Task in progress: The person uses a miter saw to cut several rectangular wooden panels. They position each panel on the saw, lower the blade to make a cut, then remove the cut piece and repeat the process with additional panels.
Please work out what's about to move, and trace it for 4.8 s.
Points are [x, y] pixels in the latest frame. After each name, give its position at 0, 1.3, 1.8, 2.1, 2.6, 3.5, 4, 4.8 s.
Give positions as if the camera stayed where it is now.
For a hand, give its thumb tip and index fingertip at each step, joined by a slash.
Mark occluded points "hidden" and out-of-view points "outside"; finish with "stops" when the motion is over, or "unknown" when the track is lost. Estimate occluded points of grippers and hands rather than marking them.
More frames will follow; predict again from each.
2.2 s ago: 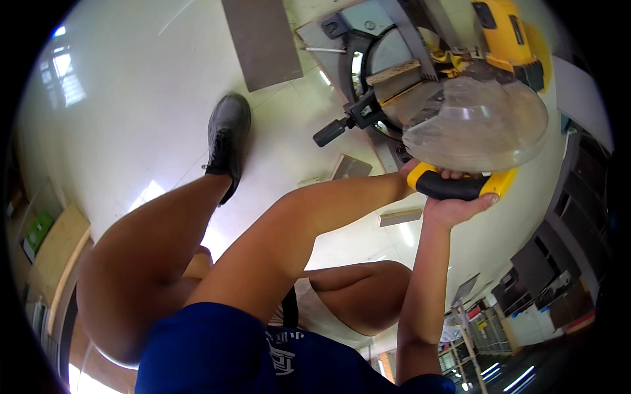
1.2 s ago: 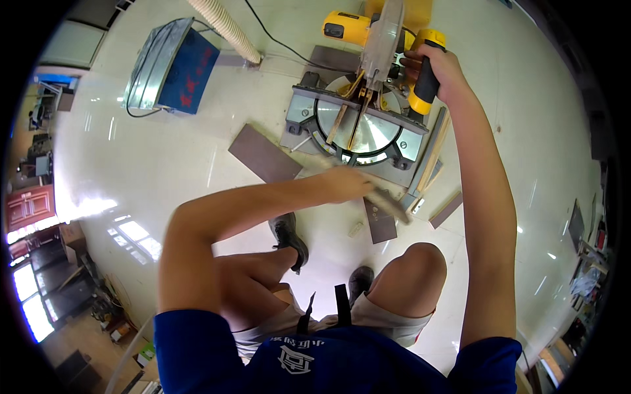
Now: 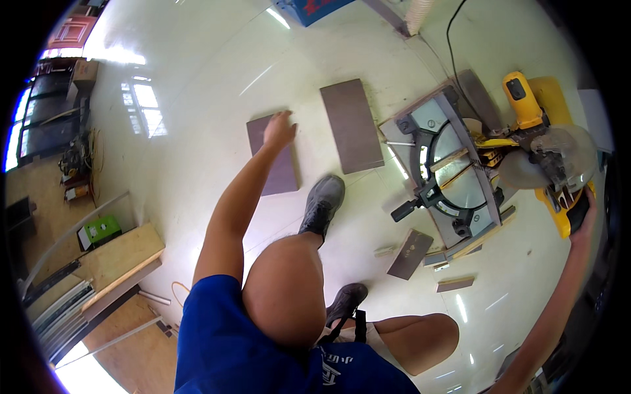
yellow miter saw: [518, 163] [508, 157] [501, 158] stops
brown wooden panel with white label: [275, 158] [268, 158] [268, 158] [268, 158] [268, 158] [268, 158] [275, 157] [300, 167]
brown wooden panel: [352, 126] [315, 122] [214, 160] [221, 173] [219, 168] [361, 211] [394, 217] [407, 234]
left hand: [294, 127]/[287, 112] [277, 91]/[276, 91] [183, 188]/[191, 193] [198, 205]/[209, 208] [196, 192]/[202, 197] [317, 178]/[316, 182] [283, 143]/[257, 135] [297, 142]/[294, 144]
right hand: [586, 187]/[577, 181] [590, 199]/[581, 191] [468, 315]/[467, 304] [468, 324]/[471, 312] [469, 316]/[469, 303] [405, 235]/[405, 223] [429, 243]/[432, 232] [442, 261]/[444, 247]

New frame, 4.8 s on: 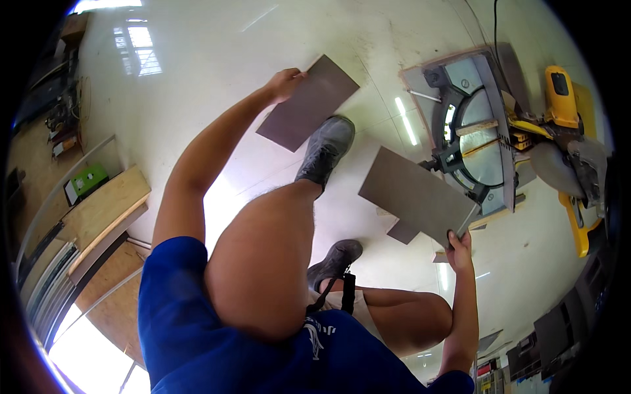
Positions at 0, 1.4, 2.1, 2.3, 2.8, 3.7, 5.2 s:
brown wooden panel with white label: [308, 102] [397, 114] [420, 162] [415, 156] [441, 163] [483, 178] [414, 114]
brown wooden panel: [417, 196] [395, 213] [399, 217] stops
left hand: [307, 74]/[303, 77] [343, 91]/[357, 87] [352, 55]/[396, 78] [343, 65]/[373, 91] [358, 81]/[376, 100] [358, 130]/[359, 134] [350, 127]/[366, 112]
right hand: [450, 234]/[454, 219] [428, 238]/[433, 234] [430, 198]/[428, 178] [433, 190]/[432, 173] [457, 202]/[456, 182] [485, 212]/[485, 205] [451, 140]/[461, 132]

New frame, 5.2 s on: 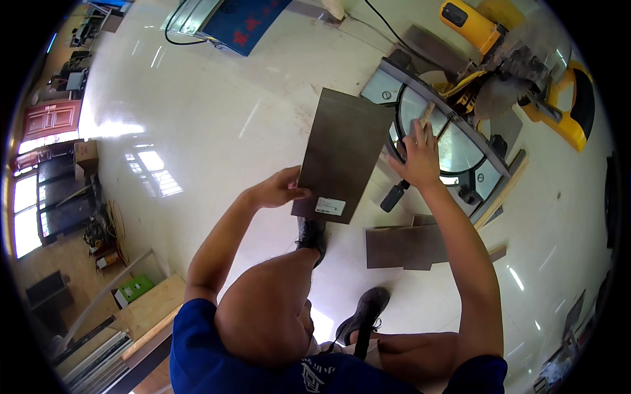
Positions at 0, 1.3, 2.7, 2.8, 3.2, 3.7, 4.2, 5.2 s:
brown wooden panel with white label: [341, 155] [387, 113] [393, 112] [389, 112] [416, 108] [414, 110] [414, 107] [394, 117]
narrow wooden offcut strip: [424, 119] [467, 261] [464, 279] [463, 277] [459, 280] [460, 281] stops
left hand: [305, 192]/[315, 174] [371, 82]/[361, 70] [352, 107]/[340, 104] [349, 108]/[337, 102] [380, 119]/[368, 117] [396, 133]/[383, 127] [390, 128]/[368, 112] [346, 114]/[335, 113]
right hand: [406, 153]/[409, 140] [459, 270]/[460, 260] [460, 277]/[463, 272] [460, 277]/[463, 274] [452, 284]/[453, 282] [454, 286]/[459, 285] [454, 287]/[459, 287] [469, 283]/[473, 285]

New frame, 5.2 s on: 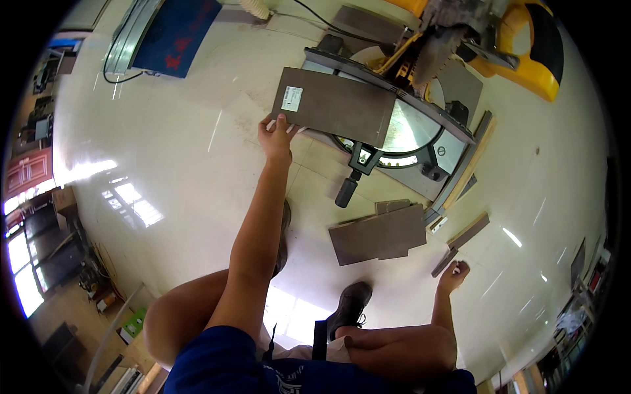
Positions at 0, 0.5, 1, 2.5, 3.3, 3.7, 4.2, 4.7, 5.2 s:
yellow miter saw: [429, 64] [429, 64] [429, 64] [429, 64] [429, 64] [429, 64] [433, 65] [422, 81] [428, 96]
left hand: [282, 115]/[273, 116] [281, 102]/[272, 102] [282, 102]/[274, 101] [325, 107]/[309, 101] [342, 127]/[344, 102] [343, 133]/[346, 105] [350, 129]/[354, 101] stops
right hand: [455, 259]/[461, 260] [385, 155]/[398, 130] [376, 149]/[392, 120] [374, 149]/[391, 120] [374, 152]/[389, 119] [553, 90]/[537, 75] [543, 48]/[524, 38] [472, 175]/[496, 145] [446, 192]/[488, 165]

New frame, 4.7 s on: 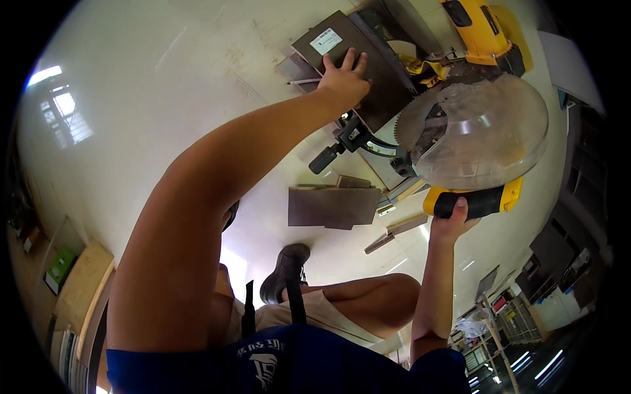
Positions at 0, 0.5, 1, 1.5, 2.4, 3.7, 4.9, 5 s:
yellow miter saw: [454, 108] [446, 118] [447, 122] [448, 123] [449, 121] [449, 125] stops
brown wooden panel with white label: [355, 71] [354, 73] [355, 72] [353, 73] [356, 74] [363, 86] [356, 78] [356, 78]
left hand: [357, 103]/[371, 82] [357, 102]/[371, 80] [352, 99]/[370, 78] [348, 89]/[371, 77] [356, 87]/[367, 75] [359, 89]/[369, 73] stops
right hand: [457, 199]/[479, 183] [426, 199]/[462, 191] [426, 200]/[461, 192] [427, 203]/[445, 189] [423, 203]/[444, 189] [418, 207]/[426, 191] stops

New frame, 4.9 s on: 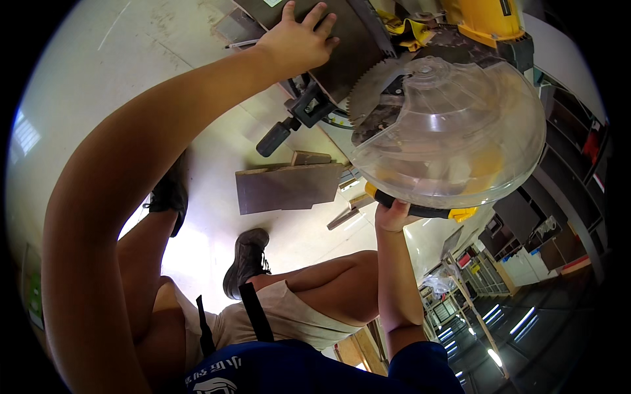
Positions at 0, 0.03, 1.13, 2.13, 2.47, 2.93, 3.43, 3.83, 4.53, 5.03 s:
yellow miter saw: [434, 98] [435, 99] [431, 98] [432, 97] [432, 97] [429, 96] [432, 88] [475, 80] [473, 29] [491, 82]
brown wooden panel with white label: [315, 37] [317, 37] [312, 35] [312, 33] [311, 34] [311, 31] [310, 25] [331, 32] [273, 8] [309, 27]
left hand: [323, 51]/[332, 33] [323, 50]/[332, 32] [309, 50]/[331, 35] [311, 53]/[333, 36] [309, 53]/[332, 37] [310, 55]/[332, 37] [321, 76]/[333, 40] [325, 68]/[338, 40] [310, 74]/[328, 43] [297, 65]/[321, 32]
right hand: [395, 195]/[401, 174] [397, 194]/[403, 173] [393, 193]/[402, 180] [397, 193]/[404, 174] [396, 194]/[410, 174] [394, 193]/[419, 171] [442, 200]/[446, 166] [544, 169]/[534, 141] [560, 125]/[542, 118] [569, 125]/[543, 107]

